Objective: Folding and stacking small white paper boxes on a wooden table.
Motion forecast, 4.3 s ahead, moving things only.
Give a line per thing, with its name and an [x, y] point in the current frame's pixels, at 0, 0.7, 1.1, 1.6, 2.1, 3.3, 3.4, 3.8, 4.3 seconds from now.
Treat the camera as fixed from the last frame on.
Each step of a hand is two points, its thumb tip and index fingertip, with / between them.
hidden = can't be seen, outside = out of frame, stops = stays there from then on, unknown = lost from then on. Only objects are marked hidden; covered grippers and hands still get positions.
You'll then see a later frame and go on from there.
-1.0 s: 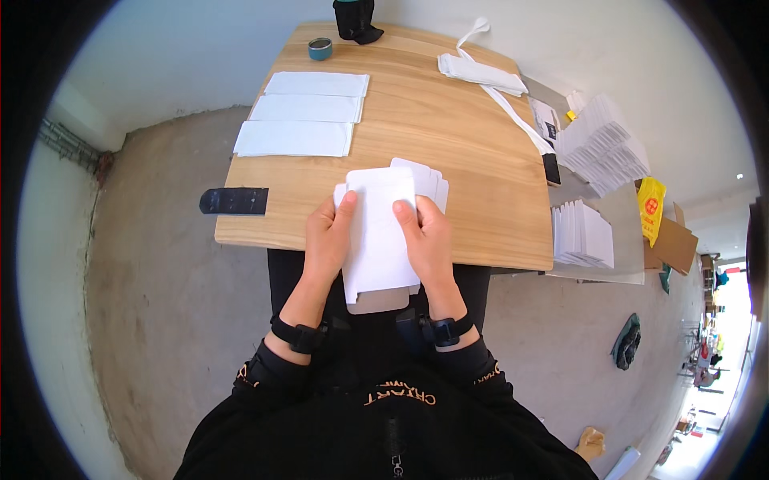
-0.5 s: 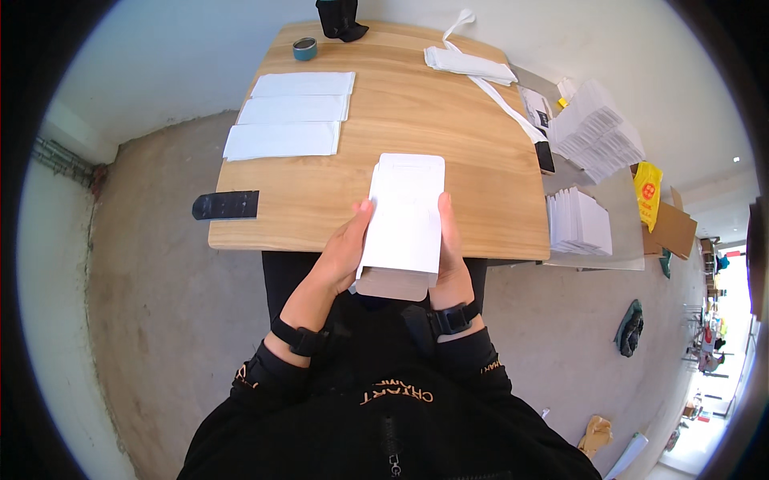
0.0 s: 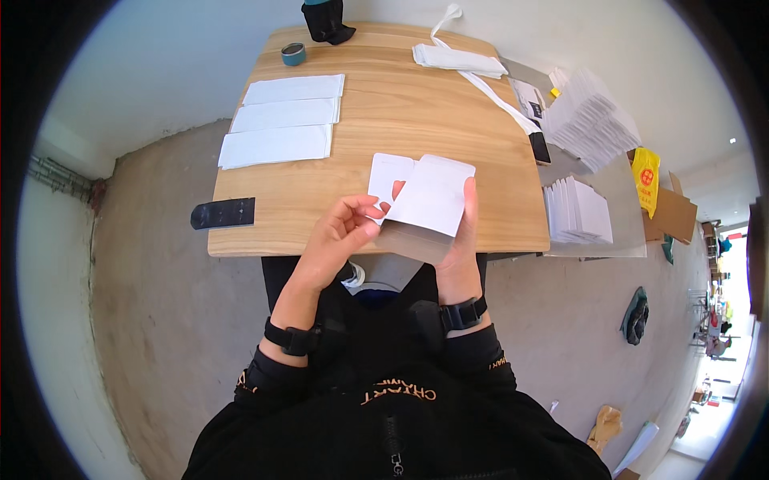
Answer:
small white paper box: [427, 206] [400, 208] [409, 201] [403, 207] [393, 211] [420, 202] stops
left hand: [372, 218]/[377, 208] [366, 230]/[356, 217] [398, 253]/[377, 200] [396, 250]/[371, 194] [385, 244]/[384, 225] [403, 237]/[408, 224] [402, 237]/[408, 227] [398, 239]/[412, 229] [382, 231]/[387, 220]
right hand: [475, 178]/[423, 164] [436, 177]/[384, 177] [441, 177]/[396, 175] [447, 181]/[399, 173] unknown

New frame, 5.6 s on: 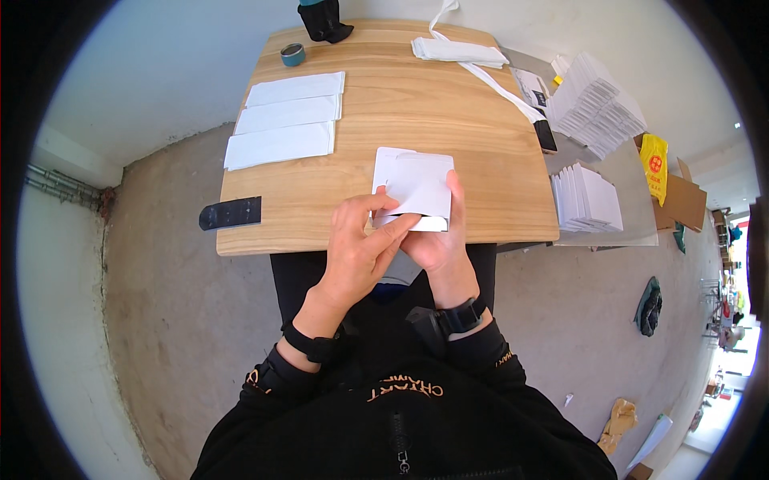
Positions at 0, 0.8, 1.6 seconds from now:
left hand: [394, 236]/[415, 218] [395, 233]/[384, 207] [395, 238]/[380, 210]
right hand: [462, 172]/[409, 162] [452, 172]/[394, 162] [449, 171]/[394, 164]

